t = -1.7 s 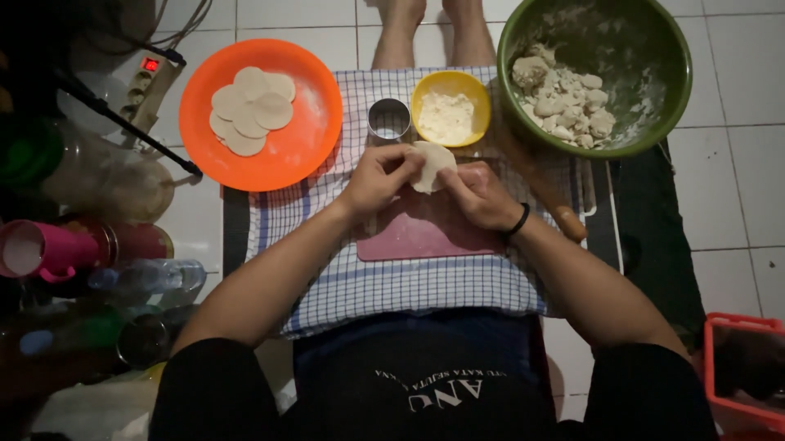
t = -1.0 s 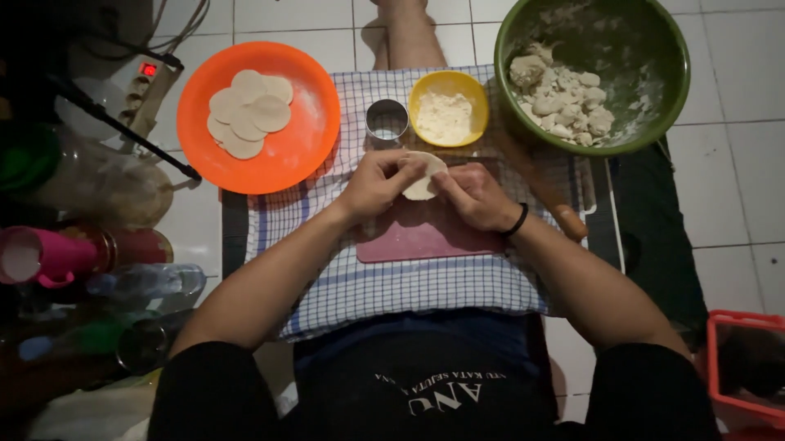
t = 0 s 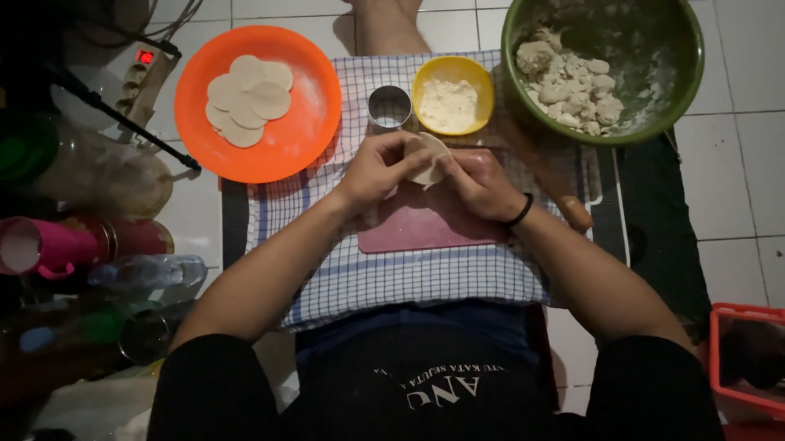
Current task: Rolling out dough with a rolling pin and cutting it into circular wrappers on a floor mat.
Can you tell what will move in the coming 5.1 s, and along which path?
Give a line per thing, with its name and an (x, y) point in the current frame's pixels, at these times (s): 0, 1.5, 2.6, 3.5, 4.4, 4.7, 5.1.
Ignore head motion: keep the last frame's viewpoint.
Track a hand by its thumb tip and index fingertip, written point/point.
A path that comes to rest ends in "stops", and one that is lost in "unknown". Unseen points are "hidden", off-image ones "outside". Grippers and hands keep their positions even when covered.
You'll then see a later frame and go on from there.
left hand: (436, 156)/(423, 167) (426, 143)/(430, 147) (434, 144)/(433, 142) (430, 148)/(432, 144) (433, 153)/(431, 144) (432, 151)/(437, 137) (435, 156)/(439, 141)
right hand: (444, 158)/(455, 187) (442, 155)/(457, 182) (445, 149)/(441, 147) stops

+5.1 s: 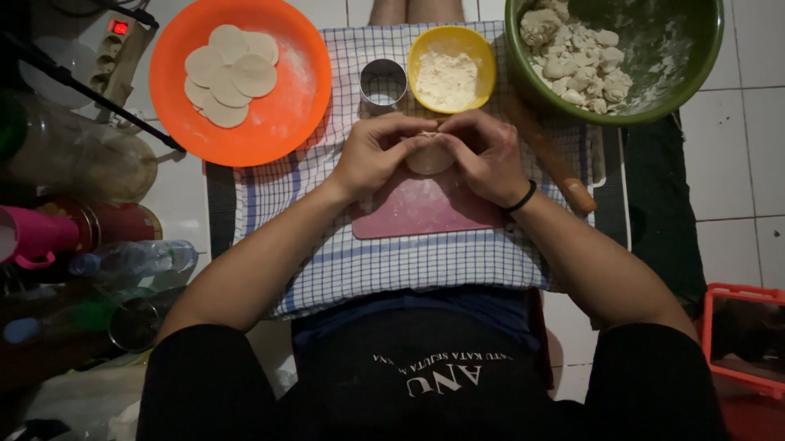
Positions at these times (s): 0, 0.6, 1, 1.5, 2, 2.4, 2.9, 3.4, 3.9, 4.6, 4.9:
flat piece of pale dough: (428, 154) (413, 149) (417, 151) (423, 168) (433, 165) (439, 173) stops
wooden rolling pin: (548, 156) (548, 156) (548, 156) (549, 150) (549, 146) (547, 153) (479, 156) (441, 175) (438, 178) (433, 182) (430, 198)
left hand: (433, 139)/(437, 123) (424, 130)/(429, 134) (426, 129)/(428, 128) (442, 156)/(446, 140) (448, 179)/(454, 139) (437, 203)/(450, 143) (427, 201)/(432, 170) (410, 374)/(414, 358) (336, 427)/(415, 357) (407, 206)/(410, 163) (405, 198)/(401, 179)
right hand: (437, 136)/(439, 131) (430, 149)/(430, 141) (429, 147)/(431, 144) (519, 180)/(518, 152) (559, 175)/(573, 168) (554, 185)/(560, 156) (496, 175)/(496, 146) (465, 188)/(456, 163) (465, 193)/(453, 165) (456, 194)/(440, 166) (454, 193)/(453, 166)

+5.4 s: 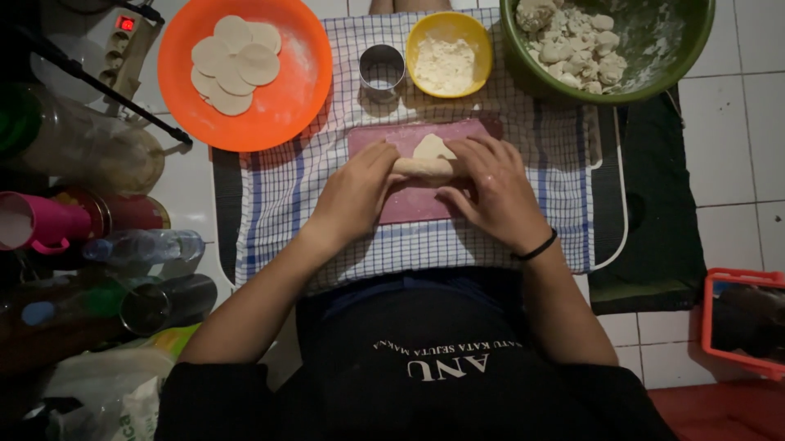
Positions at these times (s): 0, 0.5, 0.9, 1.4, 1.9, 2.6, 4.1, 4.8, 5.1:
wooden rolling pin: (430, 168) (429, 171) (431, 171) (425, 159) (428, 173) (429, 166) (434, 151) (435, 150) (433, 188)
left hand: (404, 179)/(399, 164) (411, 186)/(404, 164) (400, 182)/(395, 160) (410, 170)/(396, 122) (414, 201)/(401, 154) (421, 192)/(403, 140) (429, 158)/(407, 108) (436, 159)/(410, 108) (427, 238)/(415, 183)
right hand: (441, 193)/(443, 143) (448, 186)/(441, 159) (449, 184)/(444, 163) (428, 173)/(452, 126) (431, 216)/(457, 159) (426, 201)/(460, 137) (430, 164)/(470, 106) (434, 168)/(473, 105) (432, 253)/(467, 181)

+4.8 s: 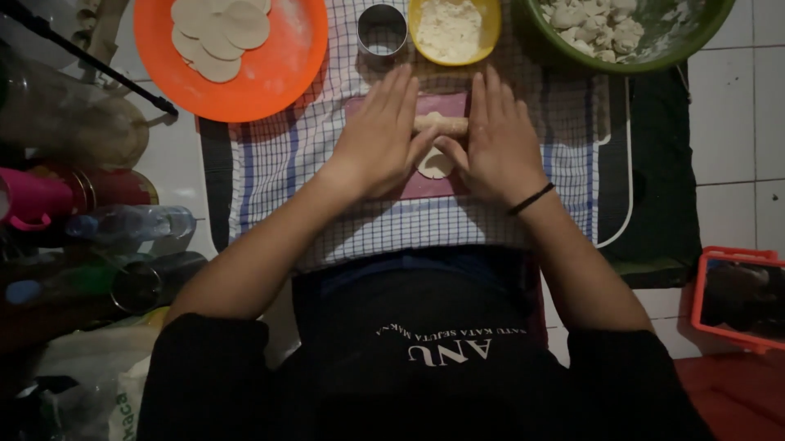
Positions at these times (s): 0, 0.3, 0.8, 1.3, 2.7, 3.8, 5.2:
wooden rolling pin: (438, 125) (435, 166) (440, 127) (441, 164) (507, 119) (474, 129) (437, 146)
left hand: (439, 134)/(413, 78) (428, 219)/(416, 160) (432, 129)/(412, 80) (431, 208)/(423, 149) (448, 180)/(462, 103) (399, 168)/(401, 142) (430, 161)/(407, 103)
right hand: (437, 145)/(480, 77) (433, 233)/(471, 159) (439, 129)/(484, 79) (439, 218)/(477, 148) (513, 145)/(523, 127) (492, 150)/(500, 134) (439, 169)/(475, 101)

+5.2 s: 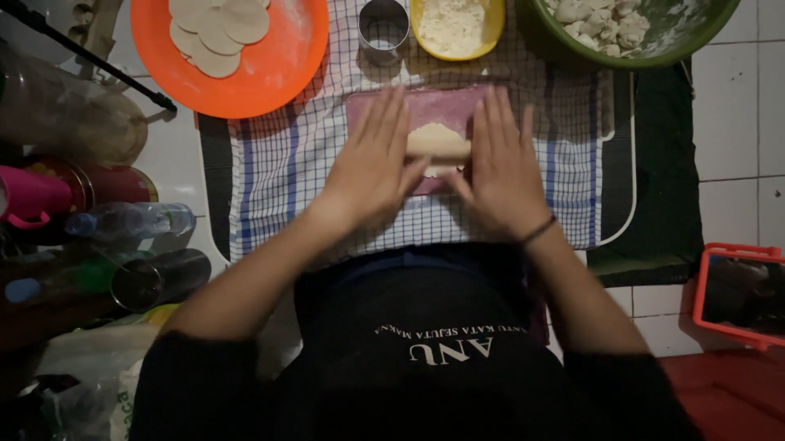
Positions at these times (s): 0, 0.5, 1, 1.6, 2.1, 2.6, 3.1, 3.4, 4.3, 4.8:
wooden rolling pin: (438, 147) (439, 168) (437, 143) (438, 133) (440, 156) (439, 169) (439, 122) (443, 175) (443, 169) (441, 156)
left hand: (431, 162)/(408, 103) (429, 197)/(411, 137) (429, 141)/(397, 84) (423, 120)/(392, 75) (427, 175)/(401, 120) (429, 196)/(401, 140) (427, 111)/(396, 70) (432, 215)/(411, 157) (430, 203)/(409, 146) (433, 181)/(408, 123)
right hand: (440, 170)/(477, 101) (438, 209)/(478, 140) (438, 151)/(482, 81) (438, 131)/(480, 68) (445, 179)/(479, 113) (439, 197)/(481, 134) (451, 106)/(482, 70) (445, 203)/(491, 140) (447, 194)/(485, 136) (449, 169)/(488, 112)

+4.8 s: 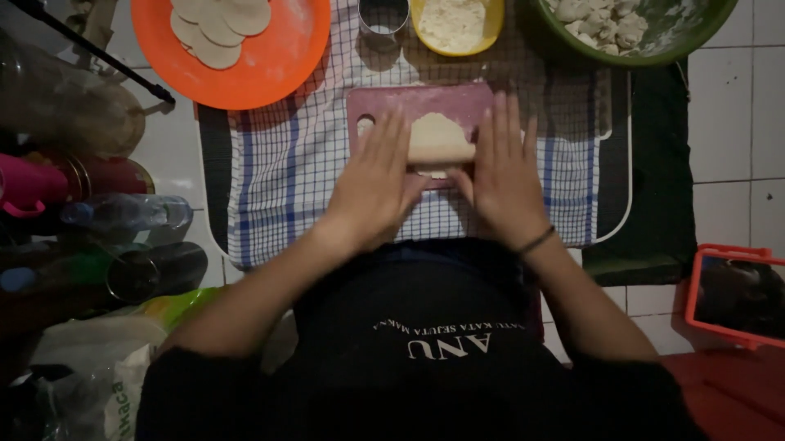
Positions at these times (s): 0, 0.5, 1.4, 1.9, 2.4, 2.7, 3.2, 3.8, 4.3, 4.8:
wooden rolling pin: (440, 153) (472, 149) (539, 103) stops
round metal cutter: (383, 15) (383, 15) (383, 15) (383, 15) (389, 21) (423, 102) (434, 156) (441, 158) stops
left hand: (432, 178)/(408, 121) (403, 186)/(369, 116) (384, 204)/(346, 128) (371, 134)/(357, 101) (379, 54)/(371, 38) (417, 136)/(408, 118) (425, 183)/(424, 132) (431, 154)/(440, 125) (432, 165)/(438, 138) (429, 162)/(430, 142)
right hand: (449, 167)/(487, 110) (488, 168)/(502, 150) (511, 151)/(557, 109) (472, 180)/(474, 152) (473, 179)/(484, 142) (473, 174)/(484, 135) (468, 171)/(482, 136) (451, 170)/(466, 130) (418, 175)/(445, 131) (418, 175)/(439, 129)

